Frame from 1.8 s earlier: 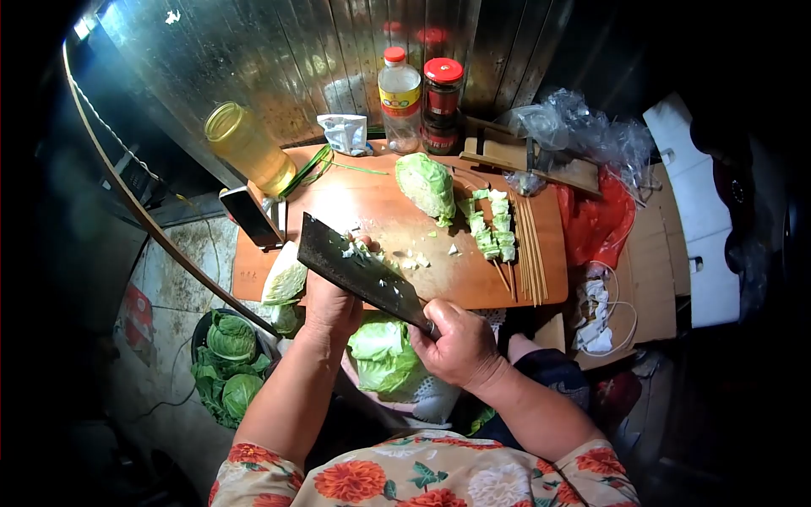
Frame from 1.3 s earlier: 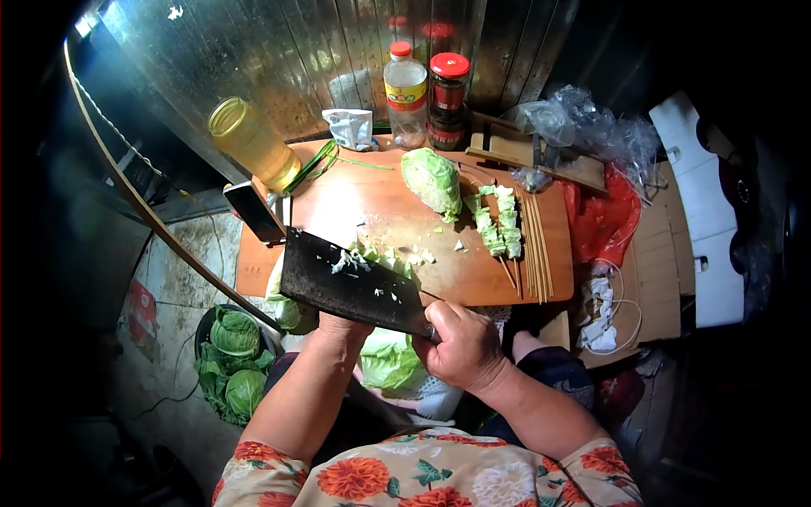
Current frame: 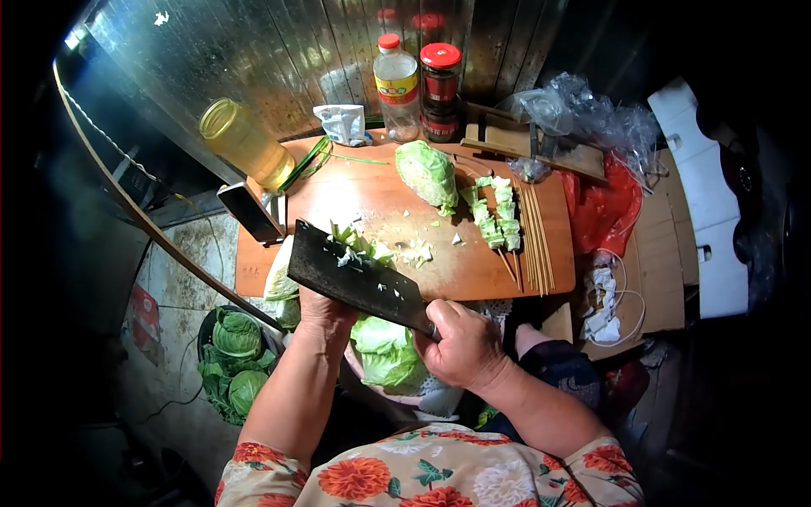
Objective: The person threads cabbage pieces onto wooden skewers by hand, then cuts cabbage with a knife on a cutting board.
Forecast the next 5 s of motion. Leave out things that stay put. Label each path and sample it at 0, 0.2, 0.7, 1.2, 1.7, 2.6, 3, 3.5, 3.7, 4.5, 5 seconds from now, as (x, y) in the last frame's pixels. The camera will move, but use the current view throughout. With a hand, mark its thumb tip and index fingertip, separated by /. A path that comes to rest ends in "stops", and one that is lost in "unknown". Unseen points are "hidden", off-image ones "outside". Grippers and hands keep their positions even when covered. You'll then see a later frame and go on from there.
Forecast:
dark cleaver with wooden handle: (357, 278) (356, 277) (396, 270) (374, 275) (364, 283) (372, 273) (363, 285) (381, 273) (397, 260) (376, 271) (372, 265)
cabbage skewer: (359, 246) (363, 248) (331, 251) (343, 248) (366, 260) (347, 240) (359, 246) (320, 242) (316, 244) (322, 241) (318, 237)
left hand: (329, 243)/(339, 236) (340, 249)/(348, 242) (333, 263)/(325, 229) (323, 231)/(329, 225) (344, 249)/(356, 246) (333, 235)/(325, 224) (311, 239)/(328, 239) (320, 234)/(305, 232) (317, 241)/(296, 222) (337, 237)/(320, 223) (348, 246)/(329, 222)
right hand: (422, 331)/(438, 322) (429, 331)/(438, 322) (438, 325)/(451, 319) (425, 333)/(442, 326) (430, 334)/(441, 324) (425, 329)/(442, 322) (431, 333)/(442, 324) (434, 330)/(446, 313) (439, 319)/(453, 312) (427, 329)/(444, 321) (420, 329)/(439, 324)

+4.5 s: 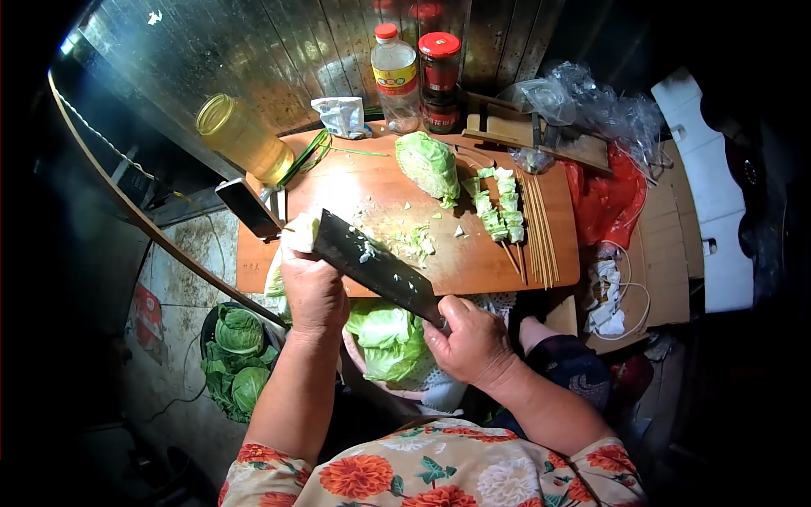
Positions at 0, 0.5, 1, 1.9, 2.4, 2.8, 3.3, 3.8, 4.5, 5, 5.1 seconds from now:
dark cleaver with wooden handle: (374, 266) (371, 260) (362, 277) (441, 232) (401, 296) (419, 253) (429, 253) stops
cabbage skewer: (319, 236) (316, 232) (357, 238) (325, 249) (327, 253) (346, 247) (386, 244) (524, 192) (500, 199) (512, 194) (513, 194)
cabbage skewer: (511, 205) (511, 205) (511, 205) (511, 205) (511, 205) (511, 205) (511, 205) (511, 205) (492, 204) (491, 195) (492, 194)
left hand: (335, 231)/(317, 217) (346, 240)/(327, 216) (369, 251)/(368, 245) (318, 251)/(308, 217) (311, 253)/(302, 214) (333, 251)/(323, 212) (383, 247)/(359, 215) (420, 246)/(399, 209) (409, 251)/(400, 220) (403, 256)/(398, 229) (403, 256)/(398, 229)
right hand: (429, 325)/(446, 316) (422, 324)/(441, 319) (427, 334)/(441, 320) (460, 280)/(474, 280) (441, 320)/(451, 312) (460, 292)/(468, 283) (434, 306)/(426, 296) (522, 249)/(518, 251) (502, 247)/(509, 250) (499, 241)/(504, 248) (500, 240)/(505, 247)

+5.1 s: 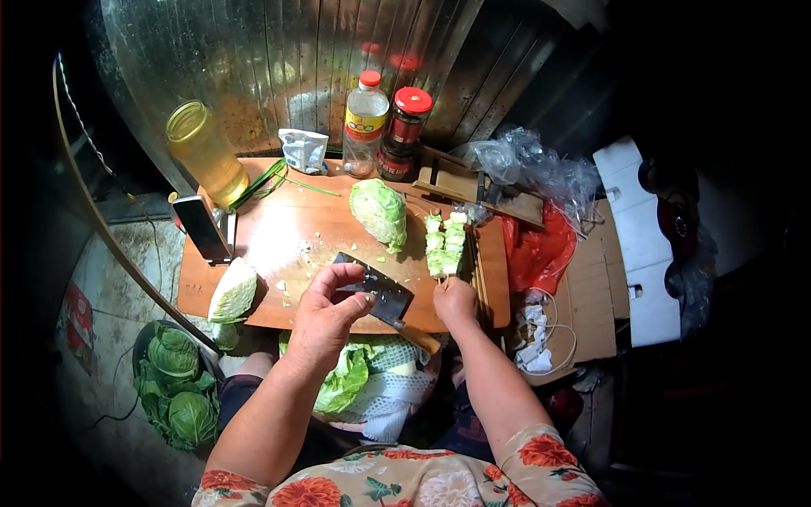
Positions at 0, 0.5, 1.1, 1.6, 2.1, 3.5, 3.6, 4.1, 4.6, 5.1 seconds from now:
dark cleaver with wooden handle: (383, 295) (383, 295) (383, 295) (383, 295) (368, 294) (323, 277) stops
cabbage skewer: (432, 261) (432, 261) (436, 242) stops
pale cabbage wedge: (233, 290) (233, 290) (233, 290) (233, 290) (233, 291) (302, 306) stops
left hand: (366, 297)/(360, 272) (369, 299)/(365, 275) (367, 300)/(366, 276) (361, 296)/(360, 272) (218, 276)/(203, 262) (295, 310)/(296, 302) stops
right hand: (439, 285)/(443, 291) (456, 277)/(461, 282) (439, 282)/(444, 286) (441, 289)/(450, 289) (406, 332)/(411, 319) (319, 313)/(315, 293) (318, 314)/(316, 293) (310, 316)/(314, 289) (307, 316)/(313, 288) (311, 310)/(314, 290)

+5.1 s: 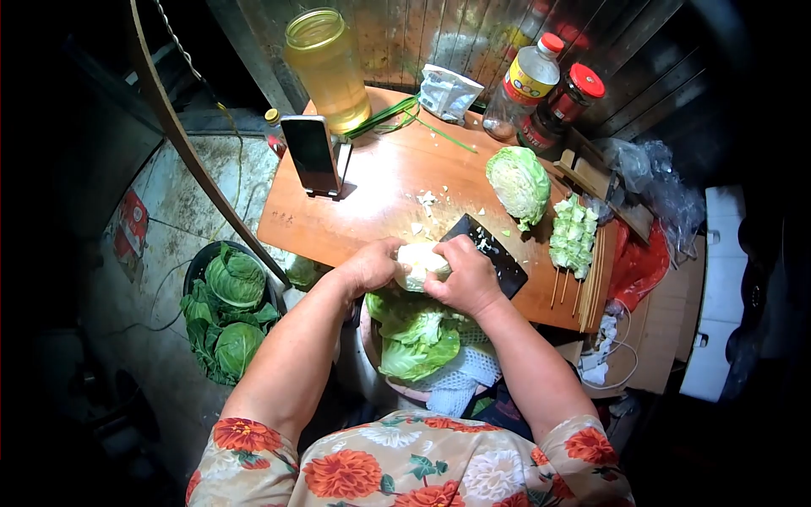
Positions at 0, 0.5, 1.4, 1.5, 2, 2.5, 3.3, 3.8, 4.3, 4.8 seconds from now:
dark cleaver with wooden handle: (492, 259) (492, 259) (492, 259) (492, 259) (492, 259) (516, 272) (535, 271) (526, 259) (526, 258) (513, 267)
pale cabbage wedge: (418, 266) (424, 268) (418, 227) (407, 218) (391, 218) stops
small cabbage heart piece: hidden hidden (461, 263) (457, 271) (457, 273) (462, 274) (483, 251) (480, 250) (470, 252) (470, 250)
left hand: (408, 269)/(413, 253) (416, 265)/(418, 247) (403, 231)/(397, 222) (386, 223)/(376, 203) (420, 247)/(425, 232) (450, 284)/(435, 270) (469, 258)/(466, 237) (466, 257)/(467, 235) (453, 255)/(447, 244) (453, 248)/(445, 246)
right hand: (431, 275)/(439, 252) (439, 276)/(444, 249) (456, 279)/(466, 245) (458, 283)/(461, 255) (482, 282)/(482, 254) (514, 313)/(528, 273) (500, 316)/(506, 295) (498, 305)/(496, 297) (493, 301)/(495, 284) (489, 317)/(493, 298)

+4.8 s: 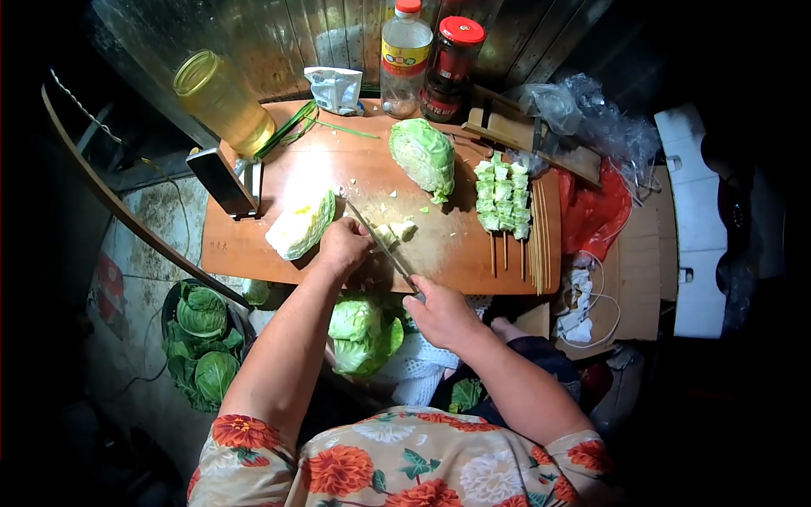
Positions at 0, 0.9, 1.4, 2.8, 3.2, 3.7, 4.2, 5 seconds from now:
dark cleaver with wooden handle: (379, 245) (425, 223) (400, 223) (393, 229) (390, 229) (404, 224) (380, 246) (367, 237)
pale cabbage wedge: (300, 224) (300, 224) (311, 218) (359, 235) (360, 235) (356, 240) stops
small cabbage heart piece: (383, 236) (421, 232) stops
left hand: (372, 237)/(364, 238) (409, 240)/(407, 229) (307, 198)/(296, 178) (351, 224)/(346, 222) (352, 229)/(346, 221) (352, 226)/(339, 219) (356, 227)/(340, 219) (347, 226)/(336, 221)
right hand: (409, 300)/(416, 279) (434, 274)/(440, 257) (423, 285)/(431, 260) (414, 283)/(420, 279) (408, 280)/(415, 268) (416, 273)/(421, 268) (403, 303)/(409, 290) (386, 282)/(395, 274)

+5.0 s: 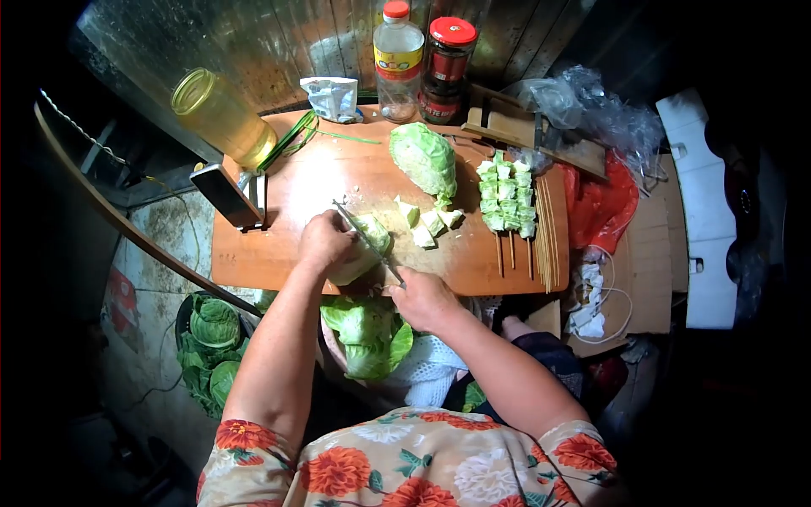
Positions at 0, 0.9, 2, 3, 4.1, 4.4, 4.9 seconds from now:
dark cleaver with wooden handle: (370, 245) (390, 246) (388, 246) (395, 225) (368, 252) (376, 245) (376, 247)
pale cabbage wedge: (357, 250) (306, 247) (306, 247) (306, 247) (326, 255) stops
thick cabbage slice: (376, 232) (385, 228) (387, 226) (403, 212) (391, 221) stops
left hand: (352, 233)/(341, 228) (371, 239)/(366, 235) (379, 238)/(372, 236) (377, 222)/(375, 213) (310, 249)/(307, 236) stops
right hand: (393, 287)/(402, 279) (417, 304)/(426, 284) (417, 296)/(421, 286) (405, 282)/(410, 284) (392, 313)/(402, 289) (400, 298)/(409, 288) (397, 297)/(410, 279)

